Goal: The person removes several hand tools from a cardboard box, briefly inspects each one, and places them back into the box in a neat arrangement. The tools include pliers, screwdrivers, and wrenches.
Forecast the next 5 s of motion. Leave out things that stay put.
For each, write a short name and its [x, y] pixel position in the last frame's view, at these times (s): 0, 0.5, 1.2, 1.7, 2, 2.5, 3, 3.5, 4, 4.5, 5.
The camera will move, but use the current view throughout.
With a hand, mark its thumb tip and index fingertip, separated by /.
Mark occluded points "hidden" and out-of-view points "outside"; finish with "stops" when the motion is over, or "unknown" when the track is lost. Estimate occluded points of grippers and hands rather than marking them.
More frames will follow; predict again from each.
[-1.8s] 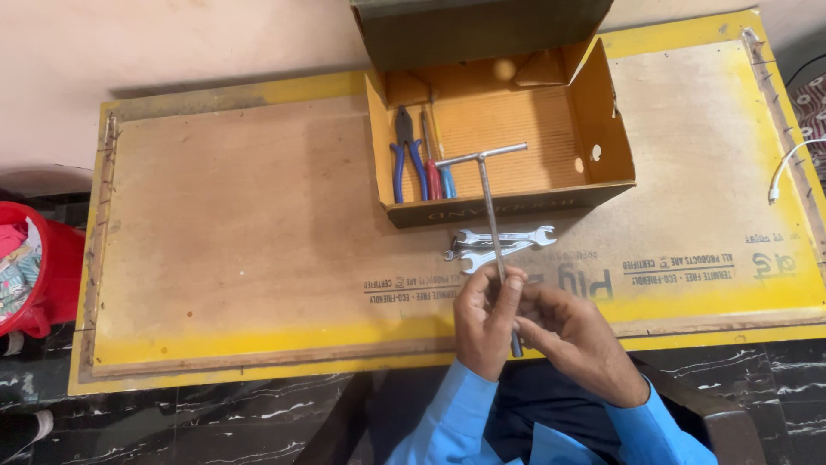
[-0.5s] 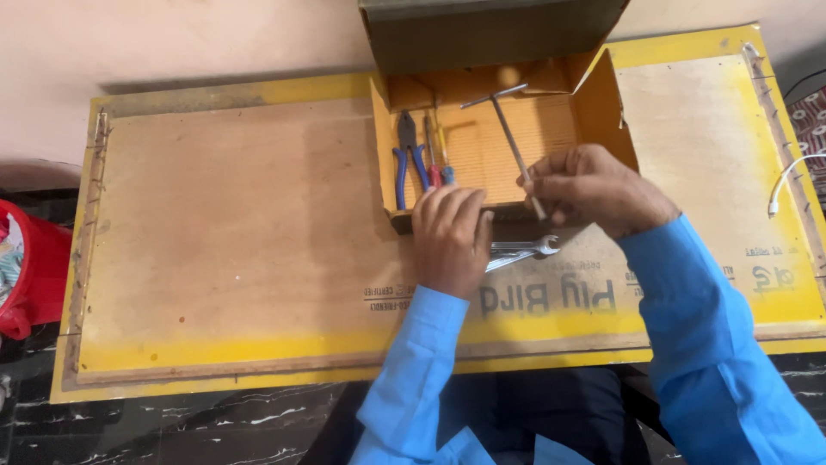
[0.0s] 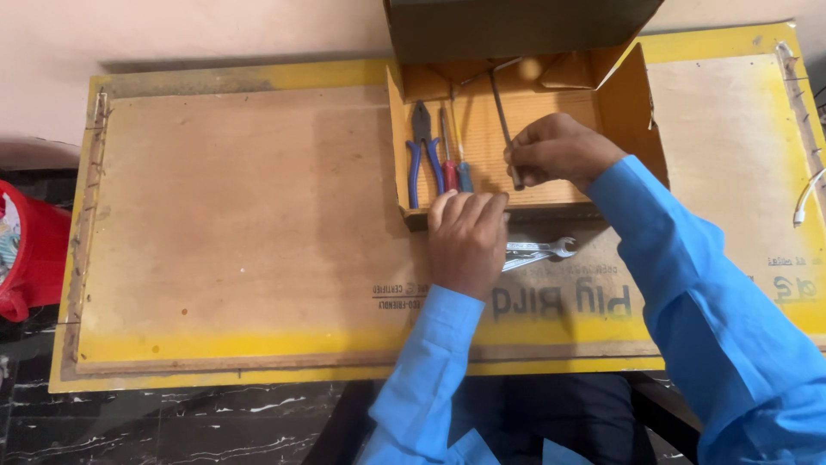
T-handle socket wrench: [503, 127] [486, 130] [475, 134] stops
medium open-ended spanner: [527, 247] [527, 247] [527, 247] [527, 247] [527, 247] [527, 247] [527, 247] [527, 247] [527, 247] [524, 253] [549, 255]
left hand: [503, 213]/[504, 196] [502, 213]/[503, 194] [501, 213]/[501, 194] [500, 213]/[500, 194] [501, 213]/[501, 195] [503, 214]/[503, 197] [500, 216]/[501, 198] [498, 226]/[506, 200] [481, 285]/[471, 257] [486, 287]/[467, 253] [485, 285]/[466, 252]
right hand: [511, 157]/[510, 162] [495, 172]/[497, 176] [480, 174]/[484, 145] [486, 168]/[479, 144] [481, 167]/[478, 143] [473, 164]/[477, 134] [478, 171]/[482, 142] [538, 193]/[538, 174] [571, 264]/[568, 248] [558, 272]/[558, 255] [582, 280]/[583, 259]

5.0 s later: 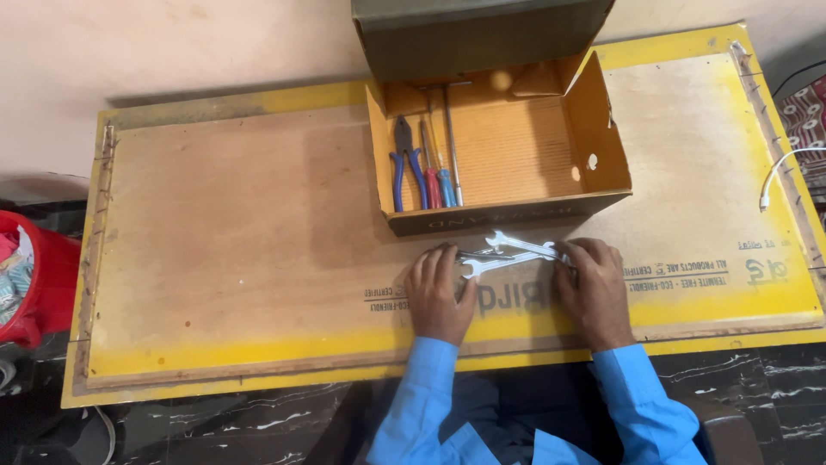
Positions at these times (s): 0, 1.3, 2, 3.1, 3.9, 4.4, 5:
long metal bolt: [488, 253] [488, 252] [518, 265] [512, 165] [471, 169] [467, 175] [467, 176]
medium open-ended spanner: [530, 247] [568, 245] stops
left hand: [472, 277]/[451, 247] [472, 278]/[449, 246] [504, 294]/[500, 273] [496, 229]/[485, 203] [481, 216]/[482, 190] stops
right hand: [560, 265]/[559, 246] [495, 260]/[498, 253] [502, 280]/[510, 270] [513, 134]/[519, 119] [464, 146]/[469, 141] [463, 152]/[465, 146] [469, 149]/[471, 140]

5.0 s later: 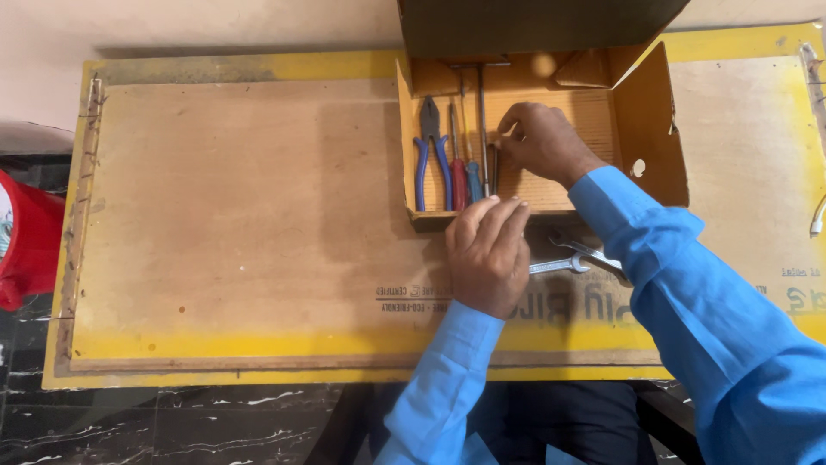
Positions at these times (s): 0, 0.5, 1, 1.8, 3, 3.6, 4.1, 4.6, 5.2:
medium open-ended spanner: [595, 256] [595, 256] [595, 256] [586, 259] [524, 315] [517, 332] [526, 334] [530, 354] [537, 358]
left hand: [515, 230]/[525, 205] [516, 239]/[525, 210] [489, 293]/[482, 266] [500, 282]/[497, 256] [505, 302]/[510, 272] [439, 296]/[501, 273] [504, 307]/[517, 282] [497, 305]/[520, 284] [516, 313]/[517, 294]
right hand: [502, 143]/[505, 132] [538, 163]/[542, 141] [618, 270]/[625, 250] [612, 284]/[608, 267] [549, 341]/[531, 338] [619, 346]/[519, 337] [533, 368]/[511, 357] [550, 364]/[505, 370] [547, 362]/[514, 368]

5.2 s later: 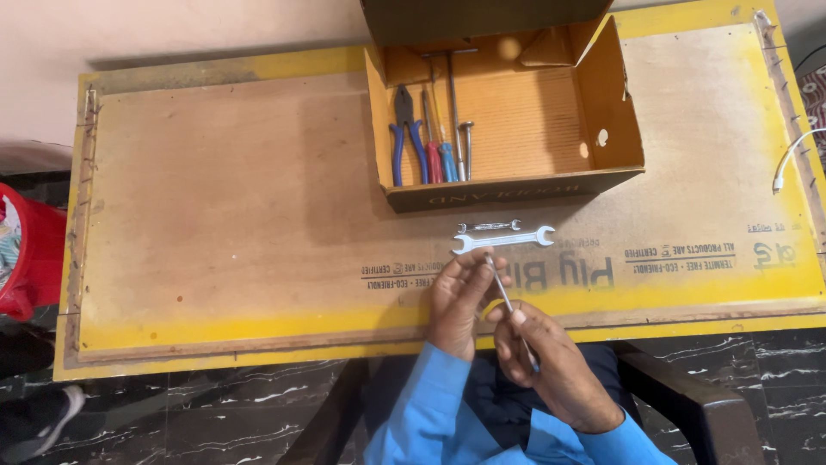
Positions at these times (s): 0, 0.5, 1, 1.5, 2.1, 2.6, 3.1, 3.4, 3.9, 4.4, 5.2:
medium open-ended spanner: [511, 311] [513, 312] [555, 244] [533, 106] [487, 134] [482, 138] stops
left hand: [488, 270]/[490, 255] [494, 272]/[492, 263] [503, 249]/[504, 234] [492, 190]/[484, 159] [489, 186]/[486, 157] [490, 186]/[485, 158] [489, 189]/[485, 160] [488, 192]/[487, 158] [599, 363]/[622, 354] [615, 420]/[634, 407] [532, 303]/[545, 288]
right hand: [519, 312]/[490, 322] [520, 312]/[486, 314] [559, 242]/[536, 244] [527, 104]/[529, 115] [487, 142]/[495, 149] [482, 147]/[491, 149] [483, 144]/[493, 147] [492, 136]/[500, 121] [568, 182]/[563, 178] [528, 242]/[527, 215] [533, 262]/[551, 245]

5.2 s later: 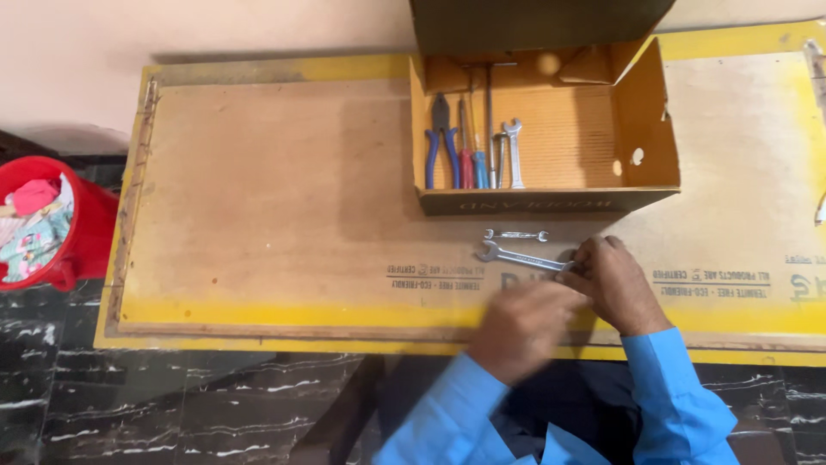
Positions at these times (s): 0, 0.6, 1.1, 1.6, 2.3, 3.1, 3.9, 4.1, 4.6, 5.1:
large open-ended spanner: [527, 260] [524, 259] [534, 259] [537, 259] [535, 262] [529, 297] [598, 129] [581, 111] [548, 143] [541, 148]
left hand: [565, 314]/[580, 301] [484, 256]/[474, 232] [470, 246]/[483, 237] [468, 248]/[483, 239] [494, 259]/[495, 244] [513, 272]/[510, 255] [536, 192]/[531, 167] [533, 190]/[534, 170] stops
right hand: [564, 275]/[584, 260] [562, 271]/[555, 277] [611, 240]/[568, 251] [628, 238]/[576, 243] [562, 271]/[564, 262] [541, 315]/[528, 312] [598, 147]/[598, 149] [576, 122]/[579, 128] [550, 152]/[553, 159] [542, 158]/[550, 164]

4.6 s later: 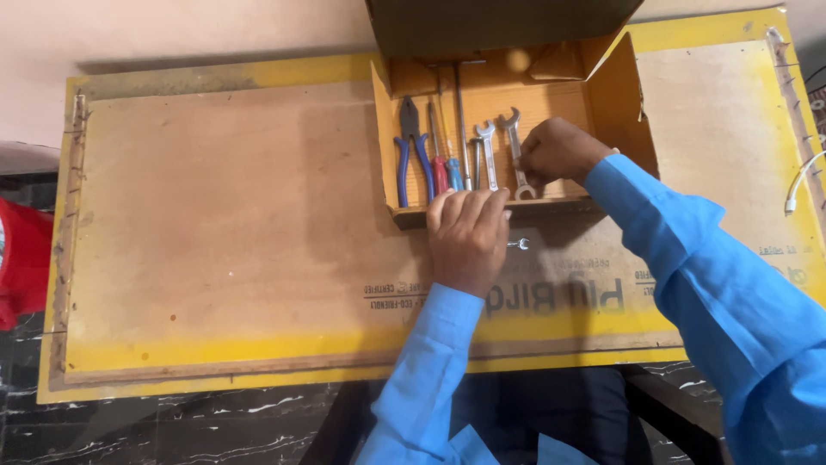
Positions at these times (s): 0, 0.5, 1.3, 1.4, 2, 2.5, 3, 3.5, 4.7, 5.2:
small open-ended spanner: [511, 244] [511, 244] [511, 244] [511, 244] [511, 244] [494, 261] [496, 273] [499, 267] [512, 273] [509, 271]
left hand: [504, 211]/[504, 191] [502, 212]/[502, 191] [505, 219]/[505, 189] [502, 230]/[503, 195] [466, 269]/[456, 248] [465, 263]/[460, 245] [469, 264]/[465, 258] [468, 263]/[467, 256] [485, 270]/[481, 247] [483, 265]/[480, 247]
right hand: [520, 164]/[524, 171] [512, 171]/[521, 176] [529, 150]/[538, 137] [558, 141]/[567, 127] [526, 272]/[532, 250] [517, 259]/[524, 248] [512, 271]/[520, 271] [523, 266]/[515, 252] [529, 274]/[522, 254] [527, 277]/[520, 259]

